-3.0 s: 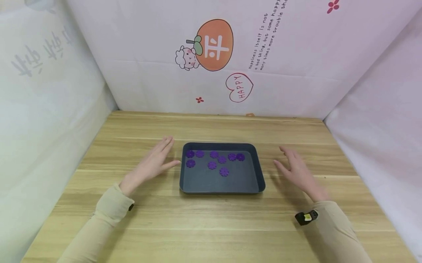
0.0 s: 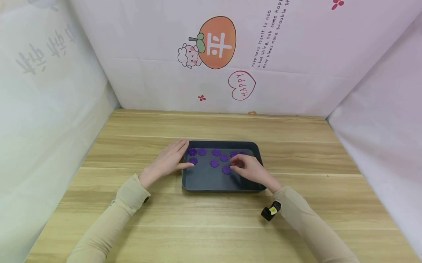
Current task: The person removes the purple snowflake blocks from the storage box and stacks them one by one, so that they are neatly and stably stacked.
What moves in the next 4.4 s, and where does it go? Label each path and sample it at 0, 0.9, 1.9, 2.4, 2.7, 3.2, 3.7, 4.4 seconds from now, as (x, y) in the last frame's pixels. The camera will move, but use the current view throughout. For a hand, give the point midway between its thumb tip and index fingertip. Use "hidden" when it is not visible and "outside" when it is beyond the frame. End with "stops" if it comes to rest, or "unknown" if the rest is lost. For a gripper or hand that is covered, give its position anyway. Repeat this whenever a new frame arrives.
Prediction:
purple snowflake block: (226, 169) (226, 169) (226, 171) (226, 171) (225, 171) (226, 171) (226, 172) (236, 166)

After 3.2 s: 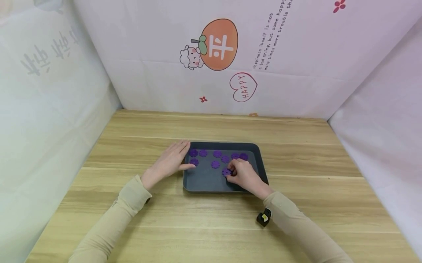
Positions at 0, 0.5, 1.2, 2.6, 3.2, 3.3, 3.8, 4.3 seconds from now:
purple snowflake block: (227, 172) (227, 173) (237, 168) (274, 163) (282, 165) (283, 166) (285, 167) (286, 169)
right hand: (232, 174) (232, 174) (243, 168) (280, 166) (287, 167) (289, 168) (292, 170) (292, 171)

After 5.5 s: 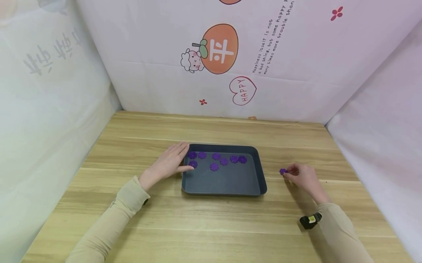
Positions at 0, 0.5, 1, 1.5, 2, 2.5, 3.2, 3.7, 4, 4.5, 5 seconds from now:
right hand: (290, 174) (288, 168) (276, 162) (266, 159) (257, 159) (251, 157) (249, 159) stops

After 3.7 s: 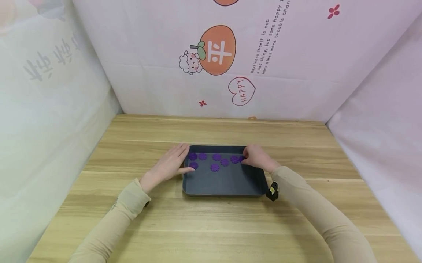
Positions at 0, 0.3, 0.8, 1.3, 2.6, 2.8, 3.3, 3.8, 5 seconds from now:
dark purple snowflake block: (242, 159) (242, 159) (242, 159) (242, 159) (242, 160) (242, 160) (242, 160) (247, 160) (267, 159)
right hand: (247, 160) (247, 159) (247, 160) (247, 160) (247, 161) (247, 161) (247, 161) (251, 160) (271, 161)

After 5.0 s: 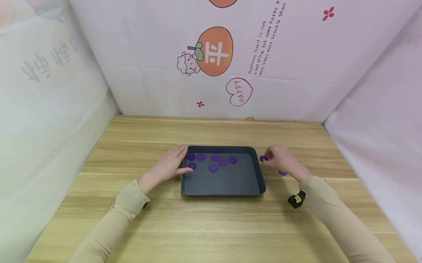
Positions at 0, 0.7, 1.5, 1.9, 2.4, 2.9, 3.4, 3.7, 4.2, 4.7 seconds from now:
dark purple snowflake block: (264, 159) (278, 164) (282, 169) (282, 170) (282, 170) (282, 171) (282, 171) hidden hidden hidden
right hand: (268, 160) (282, 165) (287, 171) (287, 172) (287, 173) (287, 171) (282, 167) (277, 164) (268, 161) (258, 158)

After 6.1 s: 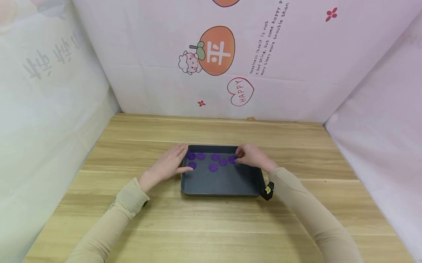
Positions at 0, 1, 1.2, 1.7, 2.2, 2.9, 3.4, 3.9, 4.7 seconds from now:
purple snowflake block: (233, 159) (232, 159) (232, 159) (232, 159) (232, 159) (234, 160) (238, 161) (244, 160) (259, 159)
right hand: (240, 158) (238, 159) (237, 160) (237, 160) (237, 160) (240, 161) (244, 161) (251, 161) (265, 161)

